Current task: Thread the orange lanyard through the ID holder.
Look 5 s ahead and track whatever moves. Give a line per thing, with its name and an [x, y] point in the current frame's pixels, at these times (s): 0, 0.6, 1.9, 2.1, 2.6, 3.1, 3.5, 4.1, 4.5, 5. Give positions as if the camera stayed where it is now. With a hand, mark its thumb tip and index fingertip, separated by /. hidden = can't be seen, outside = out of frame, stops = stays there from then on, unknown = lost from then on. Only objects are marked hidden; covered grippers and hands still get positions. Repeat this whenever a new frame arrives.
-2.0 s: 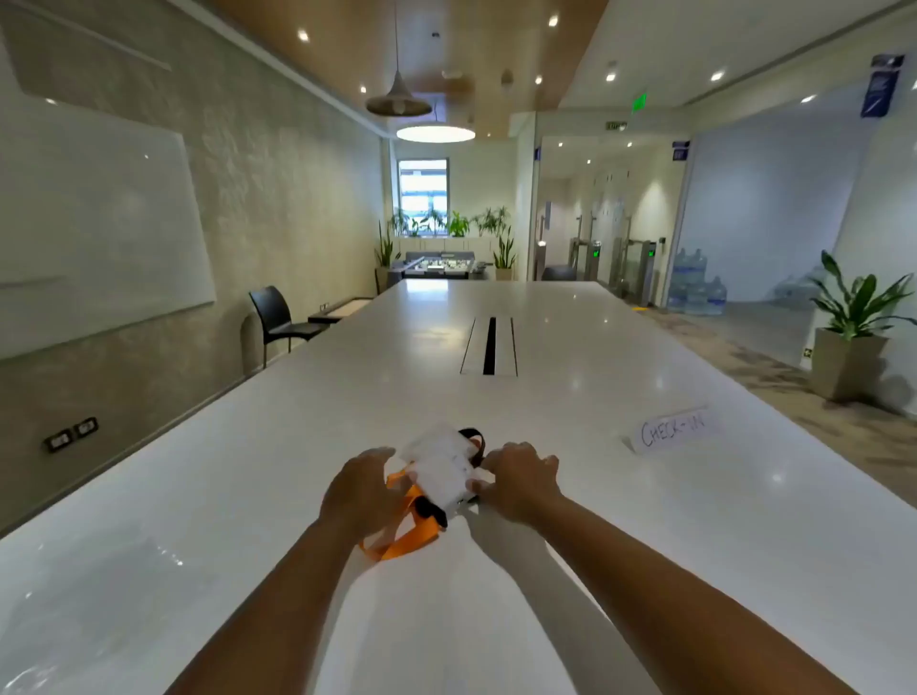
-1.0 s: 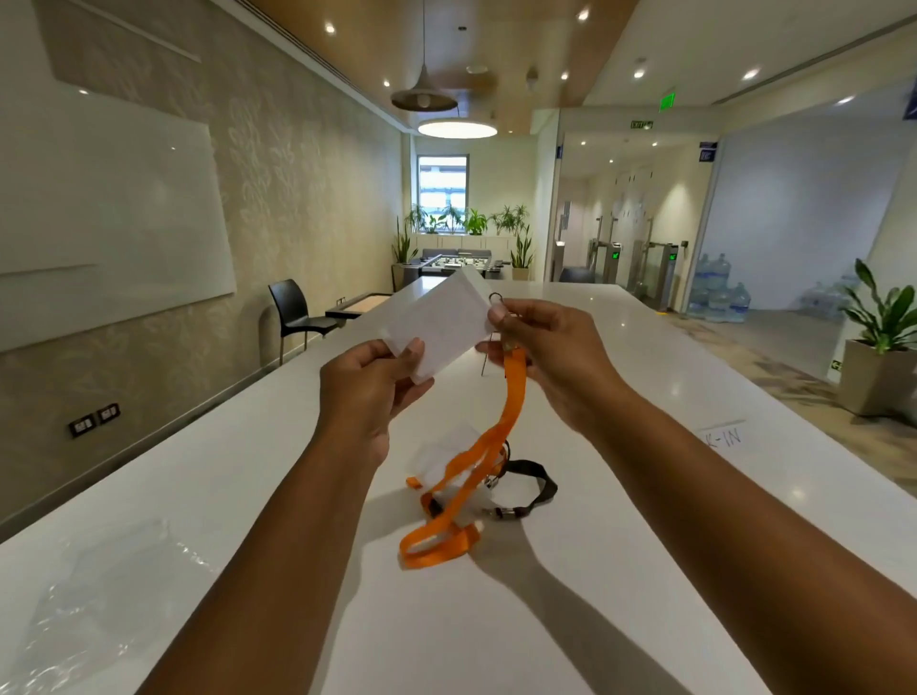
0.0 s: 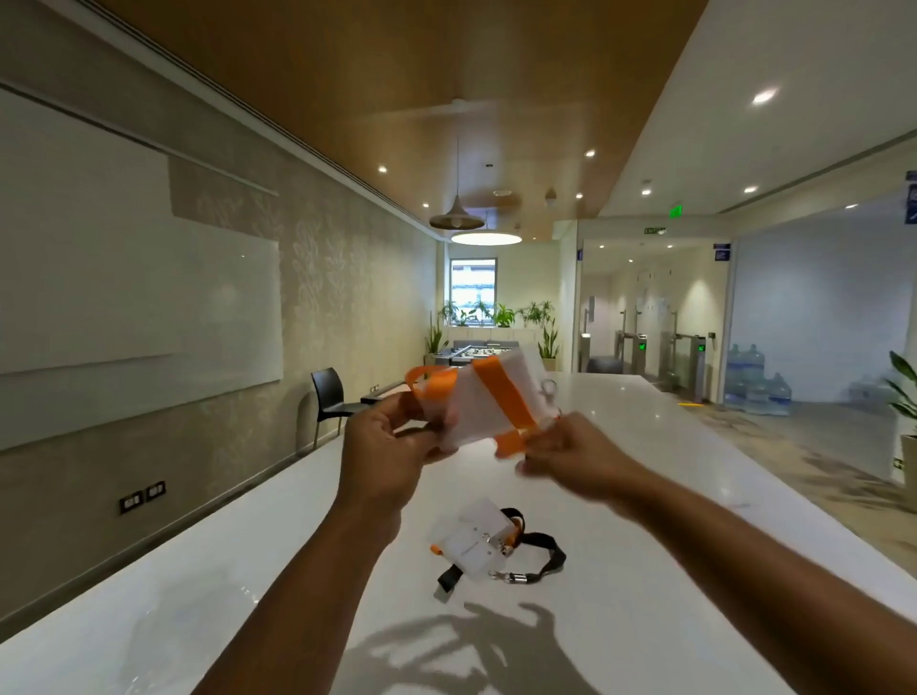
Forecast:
ID holder with orange lanyard: [494, 397] [454, 507] [229, 516] [231, 520] [349, 543] [298, 553] [299, 550] [337, 507] [323, 505] [320, 497]
transparent plastic bag: [186, 628] [186, 628] [186, 628] [186, 628] [170, 605] [261, 537] [277, 514] [305, 480] [303, 465] [305, 454]
left hand: [452, 421]/[444, 395] [410, 509]/[401, 489] [206, 508]/[204, 497] [209, 514]/[207, 503] [239, 629]/[228, 622] [279, 518]/[277, 516] [290, 524]/[298, 509] [293, 503]/[285, 475] [323, 513]/[321, 498] [317, 499]/[304, 478]
right hand: [514, 467]/[510, 470] [483, 374]/[464, 375] [223, 493]/[245, 478] [234, 509]/[252, 498] [354, 532]/[365, 547] [309, 536]/[314, 553] [311, 526]/[314, 540] [347, 510]/[340, 503] [334, 507]/[348, 498] [352, 510]/[376, 472]

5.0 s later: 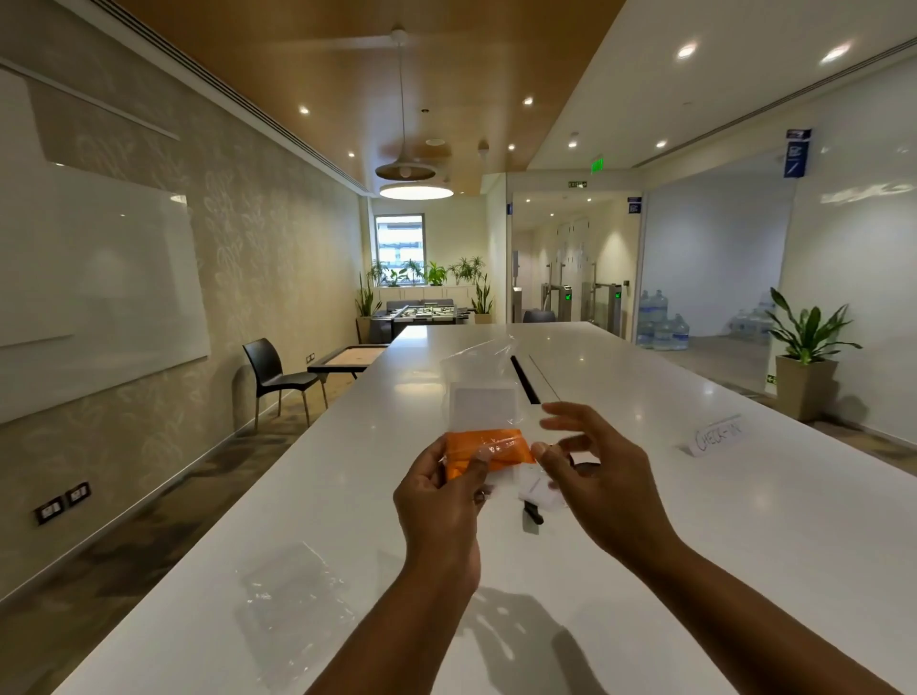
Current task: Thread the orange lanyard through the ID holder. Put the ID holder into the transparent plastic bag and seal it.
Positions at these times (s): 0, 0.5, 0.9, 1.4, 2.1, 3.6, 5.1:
ID holder with orange lanyard: [486, 446] [571, 429] [606, 419] [635, 428] [669, 442] [694, 481] [676, 522]
transparent plastic bag: [483, 401] [570, 390] [608, 392] [643, 407] [676, 429] [708, 478] [687, 527]
left hand: [485, 447]/[459, 429] [584, 436]/[560, 420] [611, 417]/[587, 417] [622, 431]/[618, 426] [627, 454]/[638, 452] [671, 440]/[671, 454] [644, 432]/[642, 443]
right hand: [533, 451]/[541, 413] [626, 418]/[623, 399] [667, 444]/[663, 410] [669, 477]/[668, 426] [687, 481]/[684, 462] [718, 473]/[719, 470] [697, 474]/[678, 482]

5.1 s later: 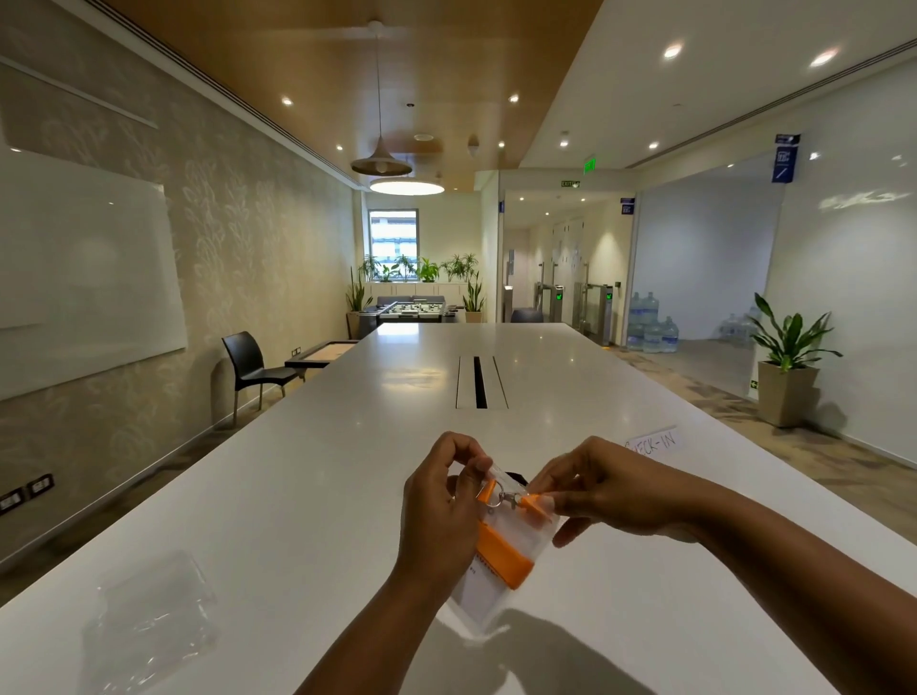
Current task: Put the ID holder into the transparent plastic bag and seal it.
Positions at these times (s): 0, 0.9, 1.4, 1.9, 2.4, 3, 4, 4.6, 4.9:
ID holder with orange lanyard: [502, 550] [519, 561] [507, 544] [512, 543] [505, 552] [515, 556] [521, 537] [498, 530] [500, 540]
transparent plastic bag: [497, 559] [518, 566] [504, 553] [511, 549] [500, 559] [512, 559] [524, 531] [498, 530] [497, 542]
left hand: [481, 454]/[482, 464] [512, 469]/[505, 462] [487, 477]/[495, 475] [481, 478]/[492, 476] [491, 469]/[505, 470] [490, 474]/[513, 479] [510, 474]/[521, 476] [462, 450]/[480, 455] [473, 452]/[489, 460]
right hand: [533, 500]/[516, 507] [549, 538]/[546, 530] [537, 484]/[540, 512] [541, 487]/[544, 487] [533, 496]/[537, 517] [563, 519]/[559, 519] [547, 506]/[552, 516] [552, 489]/[533, 476] [548, 508]/[534, 499]

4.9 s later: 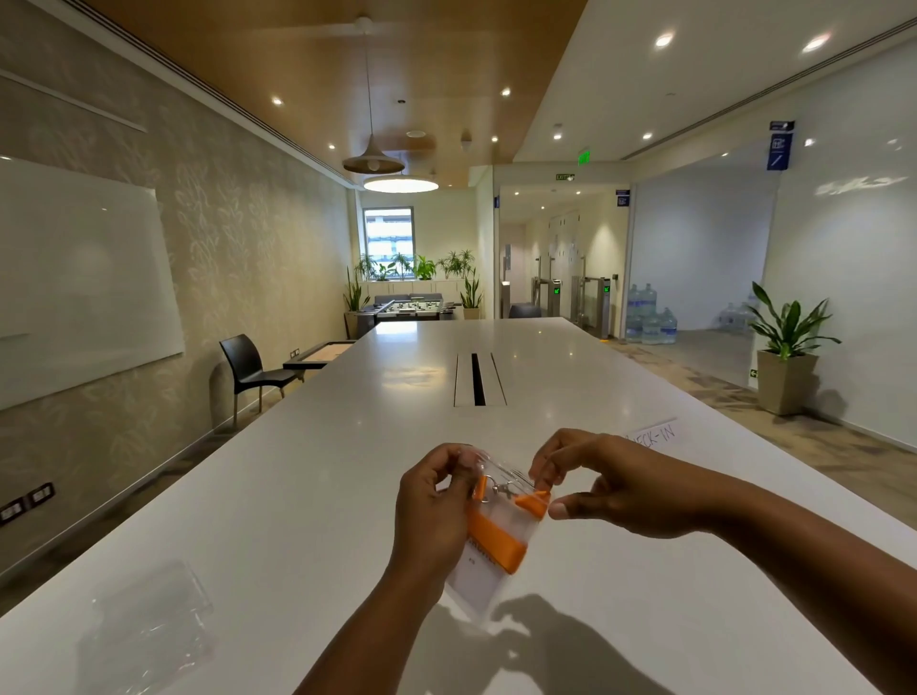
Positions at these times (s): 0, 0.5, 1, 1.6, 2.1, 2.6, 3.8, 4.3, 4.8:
ID holder with orange lanyard: [496, 542] [497, 543] [487, 537] [480, 560] [480, 563] [479, 554] [488, 543] [500, 541] [501, 540]
transparent plastic bag: [493, 545] [493, 549] [483, 549] [476, 566] [479, 557] [479, 548] [487, 539] [500, 536] [503, 532]
left hand: [467, 453]/[484, 460] [476, 468]/[497, 467] [487, 481]/[500, 484] [469, 472]/[490, 483] [460, 458]/[477, 474] [443, 464]/[466, 473] [446, 474]/[467, 482] [473, 474]/[483, 481] [468, 473]/[484, 477]
right hand: [544, 509]/[530, 499] [538, 491]/[535, 507] [532, 477]/[527, 484] [530, 500]/[519, 511] [526, 529]/[534, 545] [540, 524]/[533, 530] [521, 471]/[513, 483] [519, 500]/[538, 501] [525, 543]/[489, 498]

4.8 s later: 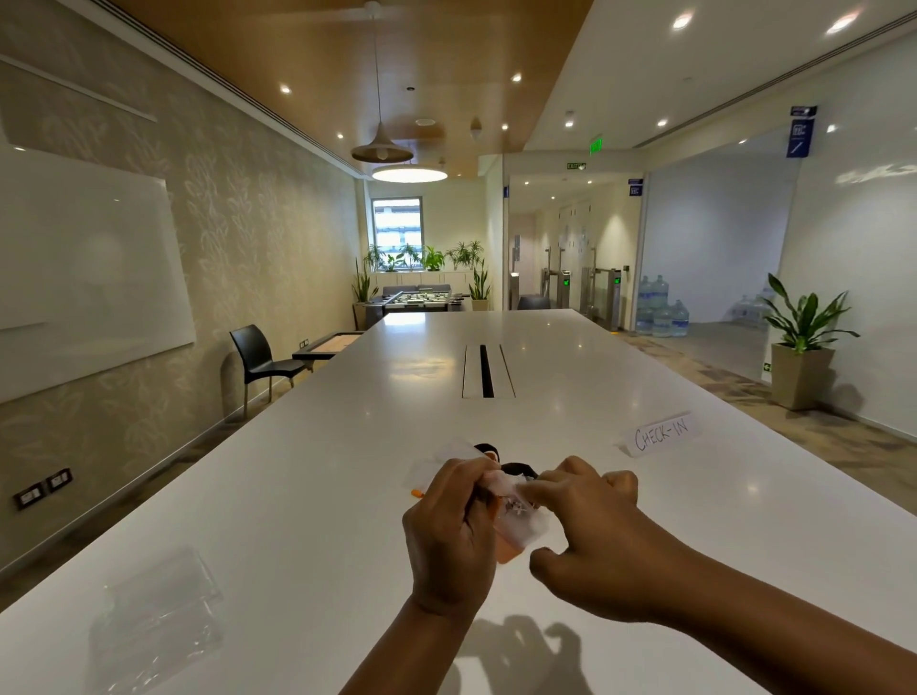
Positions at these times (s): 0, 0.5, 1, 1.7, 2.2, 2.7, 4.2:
ID holder with orange lanyard: [512, 536] [521, 520] [529, 524] [528, 541] [517, 541] [497, 558] [506, 545]
transparent plastic bag: [513, 527] [521, 517] [530, 526] [528, 538] [516, 538] [498, 555] [507, 541]
left hand: [478, 467]/[494, 470] [474, 458]/[494, 460] [492, 463]/[496, 457] [483, 481]/[493, 451] [457, 496]/[486, 450] [459, 500]/[464, 502] [487, 512]/[488, 513]
right hand: [536, 538]/[499, 492] [545, 482]/[545, 480] [549, 471]/[548, 471] [575, 488]/[555, 447] [593, 505]/[562, 427] [546, 495]/[523, 492] [541, 491]/[536, 503]

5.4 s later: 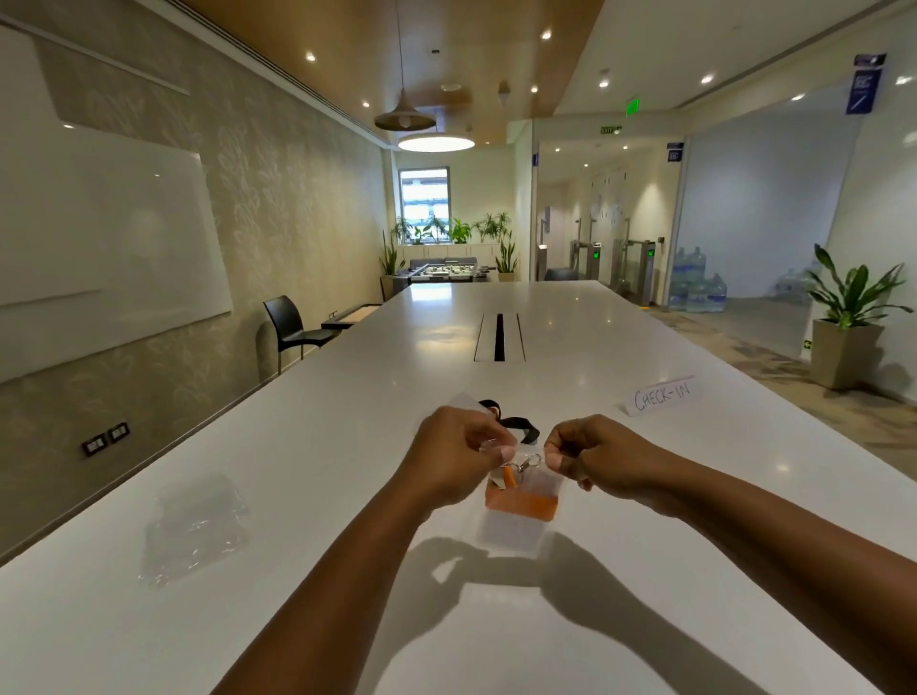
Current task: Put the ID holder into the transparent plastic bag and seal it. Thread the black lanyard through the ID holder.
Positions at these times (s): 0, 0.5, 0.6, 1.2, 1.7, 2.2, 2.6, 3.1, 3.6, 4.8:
ID holder with orange lanyard: [520, 503] [592, 510] [592, 502] [476, 460] [438, 488] [423, 456] stops
transparent plastic bag: [519, 504] [582, 512] [582, 504] [477, 470] [439, 504] [426, 460] stops
ID holder with black lanyard: hidden [458, 422] [458, 422] [458, 422] [458, 422] [454, 421] [415, 388] [415, 269] [516, 268] [297, 387]
left hand: [512, 450]/[517, 441] [488, 480]/[506, 460] [505, 479]/[514, 473] [468, 457]/[477, 462] [471, 496]/[467, 492] [406, 445]/[403, 448] [399, 397]/[381, 381] [418, 284]/[404, 282] [502, 291]/[492, 271] [280, 406]/[283, 392]
right hand: [549, 461]/[551, 475] [557, 468]/[542, 466] [550, 461]/[533, 461] [486, 450]/[487, 459] [482, 500]/[486, 499] [449, 443]/[482, 420] [423, 390]/[425, 373] [460, 316]/[455, 334] [557, 232]/[527, 267] [330, 416]/[330, 462]

